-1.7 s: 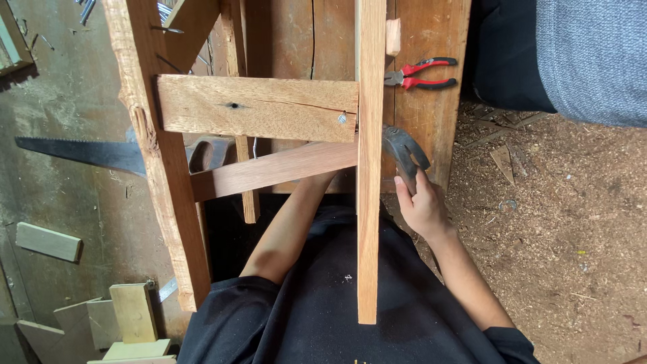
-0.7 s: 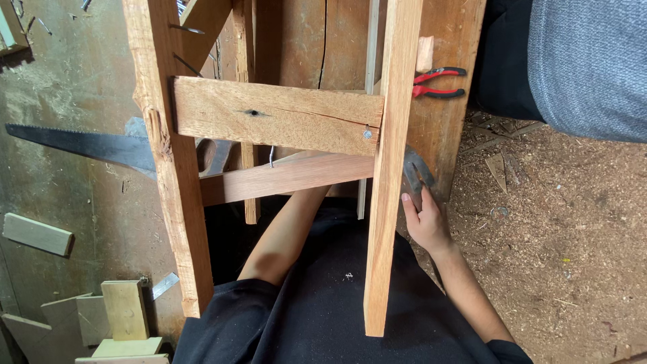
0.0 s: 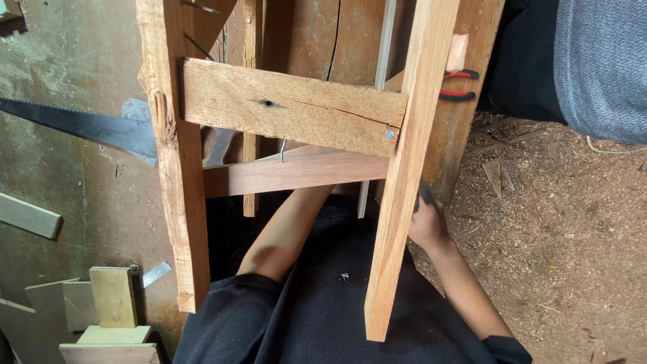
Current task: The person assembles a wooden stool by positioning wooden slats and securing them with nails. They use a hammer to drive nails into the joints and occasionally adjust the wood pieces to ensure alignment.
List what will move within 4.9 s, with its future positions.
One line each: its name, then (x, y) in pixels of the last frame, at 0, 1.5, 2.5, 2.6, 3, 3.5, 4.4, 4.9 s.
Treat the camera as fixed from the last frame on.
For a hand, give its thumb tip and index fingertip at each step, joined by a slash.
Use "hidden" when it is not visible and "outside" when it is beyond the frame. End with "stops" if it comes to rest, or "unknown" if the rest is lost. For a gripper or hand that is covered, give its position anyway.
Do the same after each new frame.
claw hammer with dark wooden handle: (426, 197) (417, 204) (436, 195) (448, 184) (436, 191) (442, 207) (427, 215) (425, 212)
left hand: (363, 136)/(361, 128) (379, 141)/(377, 130) (364, 146)/(360, 134) stops
right hand: (401, 192)/(404, 176) (409, 201)/(411, 191) (405, 196)/(418, 191) (409, 176)/(420, 176) (404, 192)/(410, 186) (410, 198)/(414, 194) (401, 204)/(403, 200) (410, 199)/(413, 197)

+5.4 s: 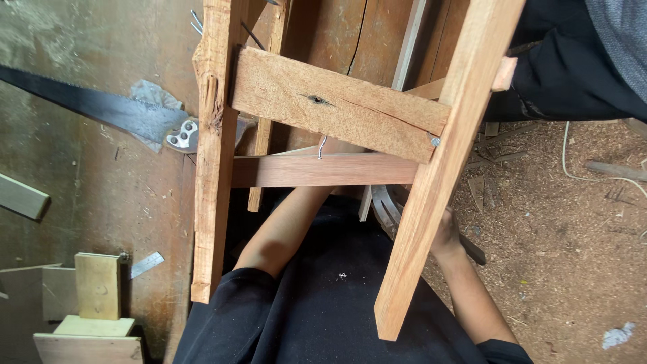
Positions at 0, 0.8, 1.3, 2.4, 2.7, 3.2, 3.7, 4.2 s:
claw hammer with dark wooden handle: (425, 217) (404, 207) (391, 216) (425, 224) (432, 204) (441, 190) (440, 158) (442, 144)
left hand: (364, 155)/(362, 135) (340, 193)/(350, 177) (330, 178)/(344, 153) (334, 179)/(345, 157) (363, 180)/(357, 150) (388, 169)/(377, 143) (380, 160)/(368, 139) (380, 147)/(353, 133)
right hand: (409, 206)/(410, 204) (394, 213)/(411, 196) (390, 205)/(396, 197) (407, 201)/(415, 193) (423, 201)/(430, 198) (429, 186)/(433, 178) (433, 165)/(432, 150) (431, 152)/(428, 138)

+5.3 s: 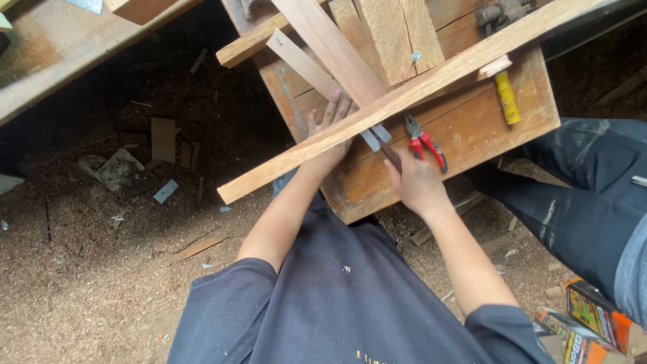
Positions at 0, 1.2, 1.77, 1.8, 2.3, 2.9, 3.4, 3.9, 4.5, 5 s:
claw hammer with dark wooden handle: (394, 160) (416, 158) (407, 153) (407, 154) (407, 151) (410, 154) (403, 158) (400, 161) (420, 158) (434, 167)
left hand: (354, 130)/(356, 104) (349, 109)/(348, 89) (350, 97)/(353, 84) (350, 97)/(353, 85) (356, 86)/(349, 71) (349, 83)/(342, 68) (347, 79)/(339, 83) (350, 77)/(340, 84) (352, 76)/(342, 84) (352, 78)/(337, 89)
right hand: (388, 166)/(394, 154) (405, 158)/(411, 148) (394, 149)/(396, 147) (394, 149)/(395, 146) (395, 148)/(397, 141) (395, 151)/(402, 139) (389, 156)/(395, 144) (385, 160)/(391, 149) (399, 155)/(403, 142) (415, 159)/(422, 161)

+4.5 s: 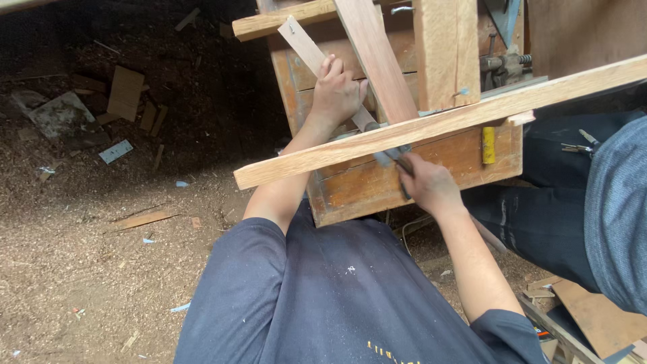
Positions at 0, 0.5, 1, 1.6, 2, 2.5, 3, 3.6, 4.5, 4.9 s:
claw hammer with dark wooden handle: (417, 176) (425, 185) (418, 181) (399, 192) (397, 195) (419, 167) (410, 169) (415, 181) (387, 207) (384, 197)
left hand: (366, 81)/(353, 86) (364, 83)/(346, 89) (365, 81)/(348, 87) (362, 79)/(346, 85) (364, 81)/(347, 85) (365, 83)/(347, 90) (366, 81)/(350, 90) (364, 80)/(346, 88) (364, 81)/(347, 88) (340, 81)/(316, 63)
right hand: (398, 169)/(403, 157) (411, 176)/(416, 178) (405, 173)/(409, 171) (389, 181)/(397, 169) (389, 190)/(394, 173) (400, 163)/(410, 149) (393, 169)/(398, 154) (402, 177)/(411, 162) (367, 197)/(376, 181) (359, 191)/(371, 176)

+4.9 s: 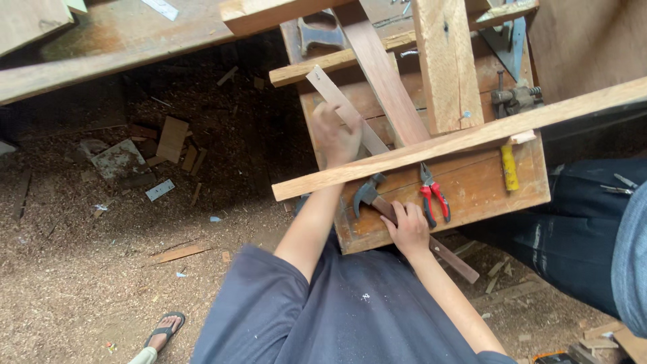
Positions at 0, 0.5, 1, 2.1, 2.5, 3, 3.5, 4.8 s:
left hand: (361, 118)/(339, 104) (357, 140)/(334, 124) (358, 135)/(339, 105) (282, 98)/(285, 92) outside outside outside outside
right hand: (383, 217)/(393, 202) (368, 179)/(378, 163) (364, 143)/(378, 122) (276, 98)/(283, 86) (223, 4)/outside outside outside outside

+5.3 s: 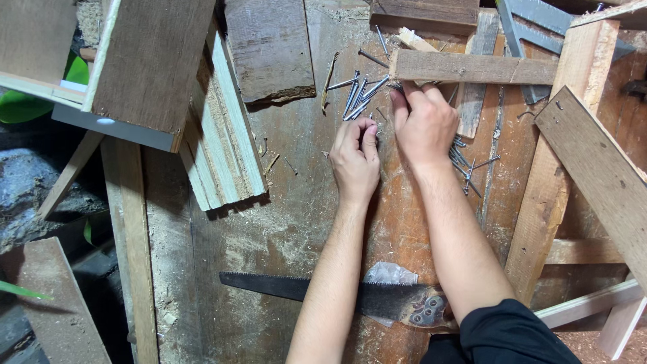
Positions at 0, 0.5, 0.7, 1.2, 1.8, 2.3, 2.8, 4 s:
bunch of small nails: (370, 121) (361, 154) (336, 188) (291, 349) outside outside outside outside
left hand: (371, 128)/(369, 126) (357, 154)/(357, 151) (329, 184)/(331, 180) (282, 354)/(280, 346) outside outside outside outside
right hand: (394, 96)/(403, 92) (375, 144)/(375, 141) (343, 184)/(339, 183) (297, 342)/(293, 334) outside outside outside outside

